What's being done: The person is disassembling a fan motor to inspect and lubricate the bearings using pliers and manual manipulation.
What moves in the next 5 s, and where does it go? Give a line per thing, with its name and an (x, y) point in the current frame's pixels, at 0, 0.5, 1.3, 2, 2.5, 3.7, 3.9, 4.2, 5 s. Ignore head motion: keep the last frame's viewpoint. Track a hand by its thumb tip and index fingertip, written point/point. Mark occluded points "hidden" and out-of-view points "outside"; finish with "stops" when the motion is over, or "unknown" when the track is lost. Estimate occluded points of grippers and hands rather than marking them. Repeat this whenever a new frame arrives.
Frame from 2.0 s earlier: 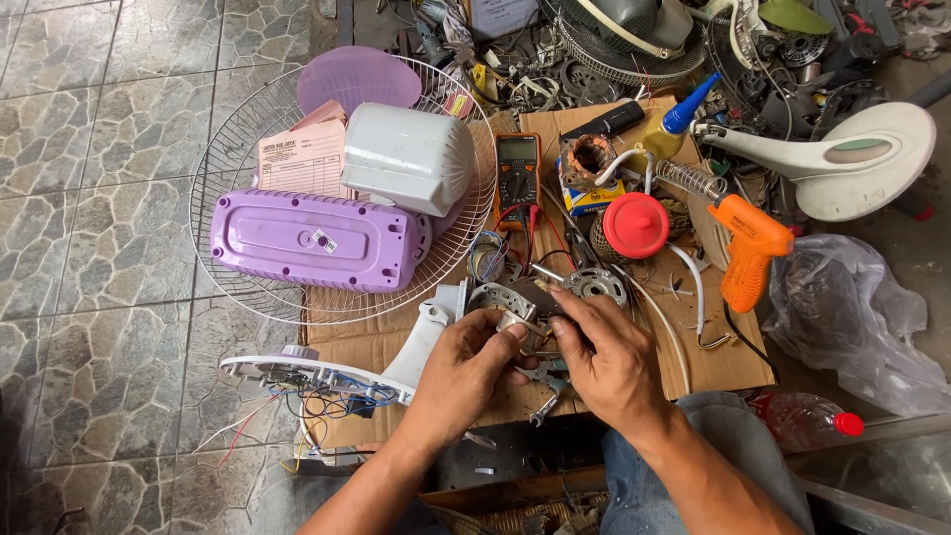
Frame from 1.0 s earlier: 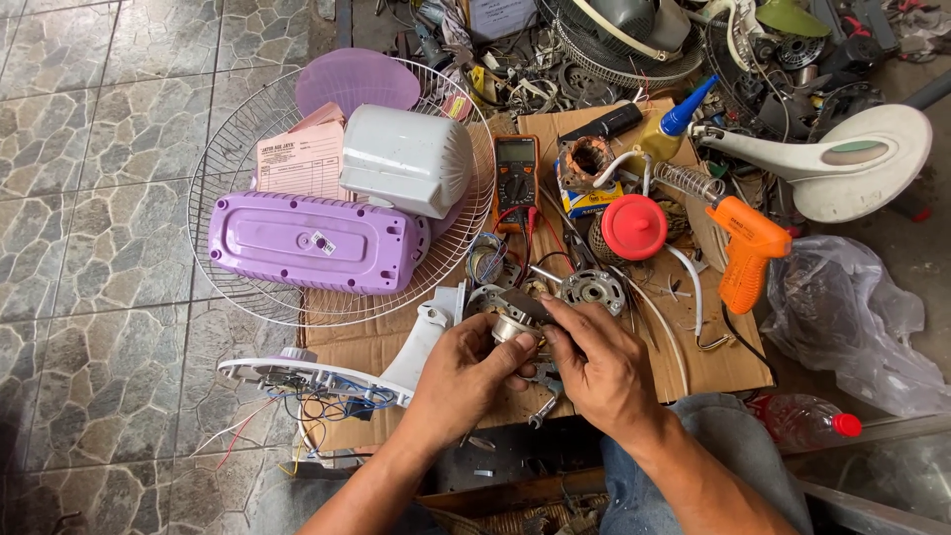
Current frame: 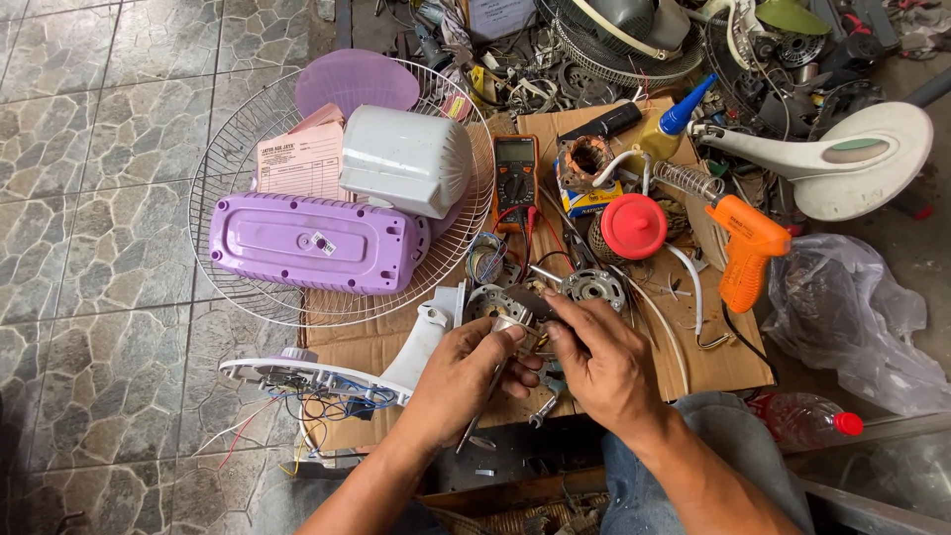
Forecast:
left hand: (511, 331)/(530, 341) (506, 326)/(533, 342) (528, 351)/(518, 344) (530, 353)/(513, 344) (529, 348)/(513, 346) (532, 353)/(521, 346) (533, 354)/(522, 347) (532, 352)/(527, 341) (523, 343)/(524, 349)

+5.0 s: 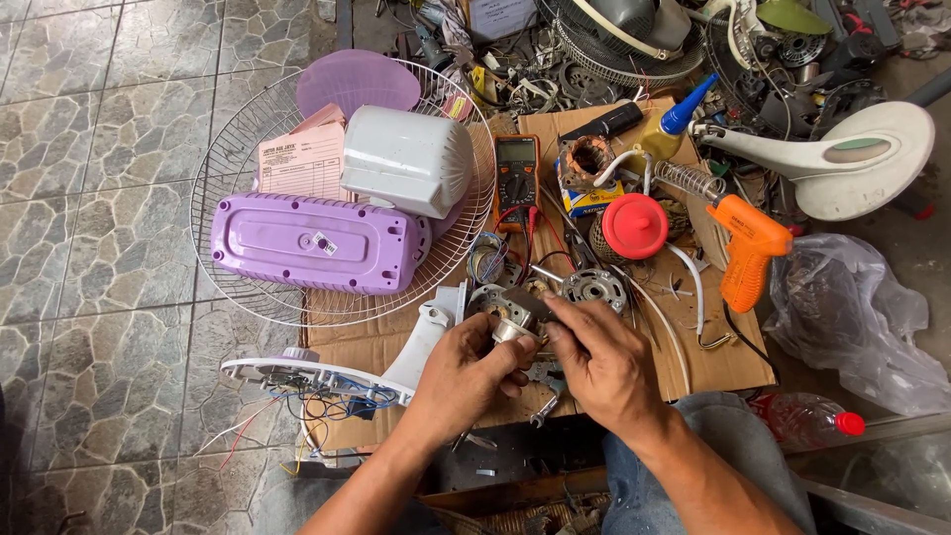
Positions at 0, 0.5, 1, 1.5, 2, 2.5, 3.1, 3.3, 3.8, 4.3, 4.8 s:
flat metal file with red handle: (536, 306) (537, 306) (532, 311) (532, 313) (537, 308) (539, 306) (537, 309) (537, 311) (623, 323) (579, 320) (595, 322)
left hand: (523, 343)/(525, 349) (522, 341)/(524, 349) (521, 341)/(527, 348) (508, 331)/(526, 351) (506, 331)/(526, 352) (510, 332)/(529, 350) (510, 334)/(529, 348) (511, 338)/(525, 345) (495, 328)/(523, 344) (534, 368)/(533, 357) (531, 356)/(534, 351)
right hand: (552, 328)/(550, 294) (552, 327)/(550, 294) (549, 334)/(545, 299) (550, 337)/(543, 299) (553, 329)/(551, 295) (556, 330)/(551, 295) (554, 333)/(550, 298) (552, 332)/(549, 300) (620, 321)/(622, 310) (532, 337)/(535, 322) (594, 275)/(572, 293)

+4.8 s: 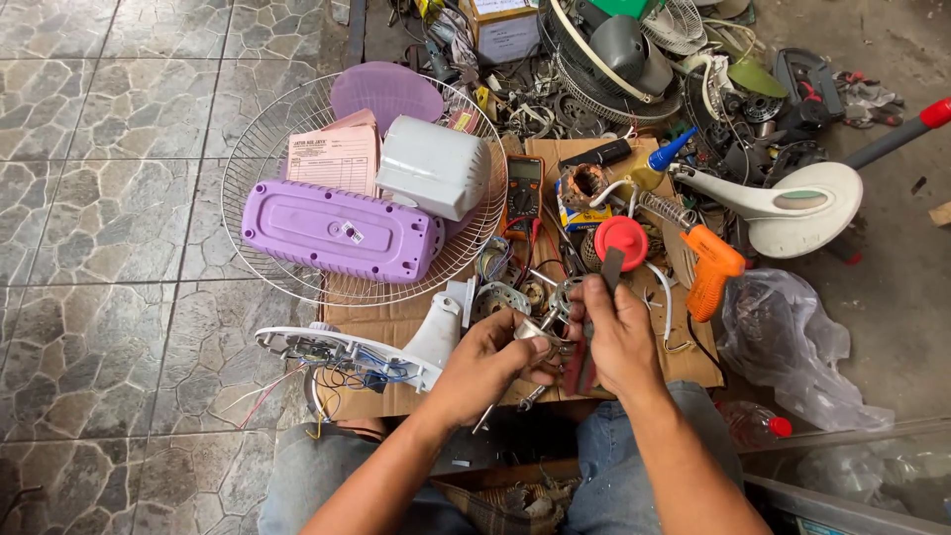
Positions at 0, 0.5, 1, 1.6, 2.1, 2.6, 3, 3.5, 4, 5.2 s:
silver motor rotor with shaft: (530, 336) (521, 337) (512, 333) (527, 342) stops
flat metal file with red handle: (593, 320) (565, 328) (562, 323) (551, 315) stops
left hand: (544, 341)/(542, 339) (526, 344)/(522, 335) (523, 342)/(515, 326) (540, 361)/(525, 339) (539, 360)/(521, 340) (542, 363)/(519, 340) (542, 364)/(518, 339) (545, 364)/(522, 336) (541, 368)/(522, 332) (539, 363)/(519, 327)
right hand: (596, 280)/(573, 294) (569, 334)/(564, 341) (568, 337)/(570, 324) (559, 333)/(554, 306) (557, 333)/(549, 316) (558, 329)/(551, 315) (558, 329)/(553, 315) (561, 330)/(554, 316) stops

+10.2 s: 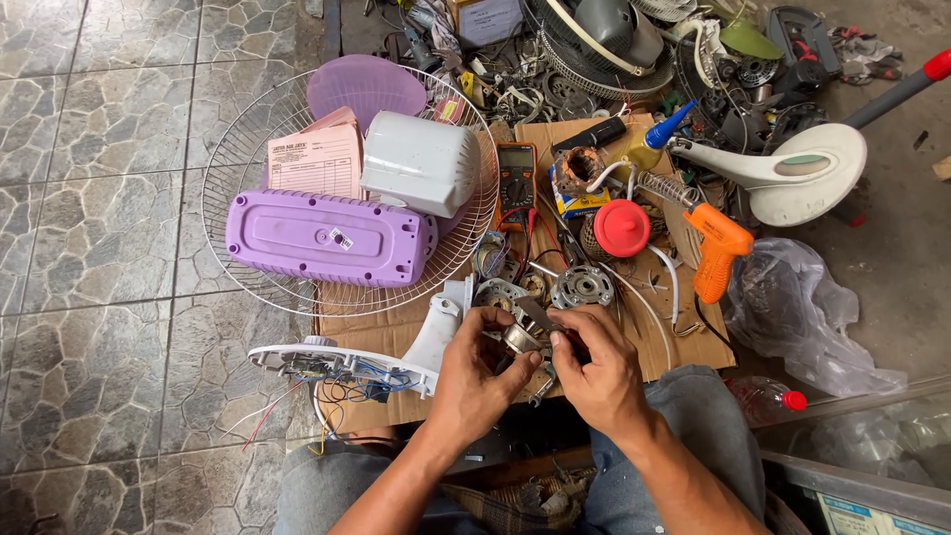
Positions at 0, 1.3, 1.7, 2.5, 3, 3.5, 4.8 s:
silver motor rotor with shaft: (522, 339) (522, 339) (524, 344) (525, 341) (518, 335) (484, 306) (480, 306)
flat metal file with red handle: (539, 315) (545, 314) (545, 315) (538, 319) (563, 302) (624, 287) (646, 322)
left hand: (533, 361)/(514, 325) (540, 365)/(516, 322) (539, 368)/(516, 327) (539, 364)/(516, 328) (536, 351)/(512, 323) (496, 312)/(475, 295) (493, 314)/(472, 297)
right hand: (556, 338)/(553, 313) (561, 336)/(561, 313) (557, 336)/(557, 315) (552, 340)/(549, 317) (576, 315)/(569, 301) (623, 293)/(621, 277) (551, 320)/(540, 318)

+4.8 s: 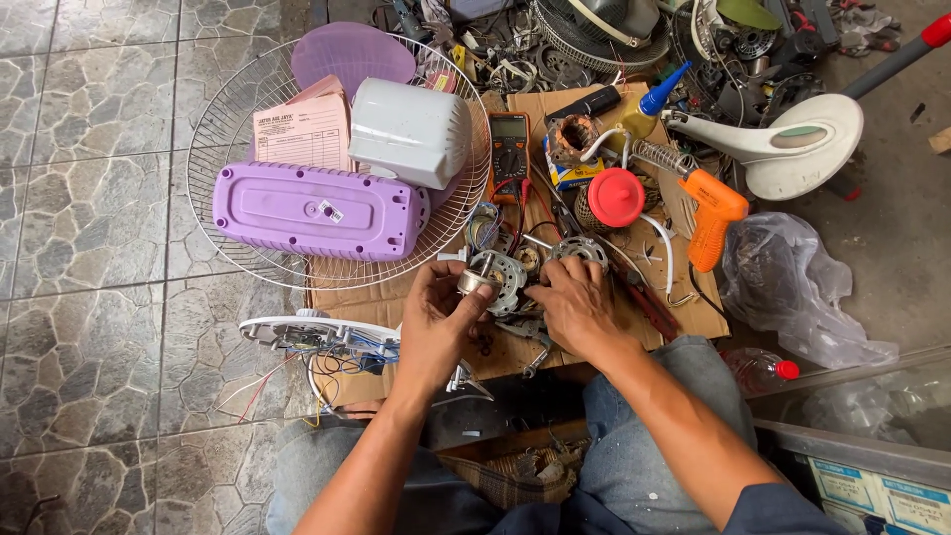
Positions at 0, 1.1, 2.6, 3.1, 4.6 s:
silver motor rotor with shaft: (475, 284) (473, 287) (495, 293) (496, 291) (490, 270)
left hand: (488, 291)/(467, 276) (490, 291)/(468, 275) (511, 306)/(487, 277) (512, 300)/(484, 275) (510, 284)/(482, 254)
right hand: (547, 300)/(536, 299) (539, 296)/(530, 300) (561, 286)/(546, 276) (551, 286)/(547, 281) (517, 404)/(526, 407)

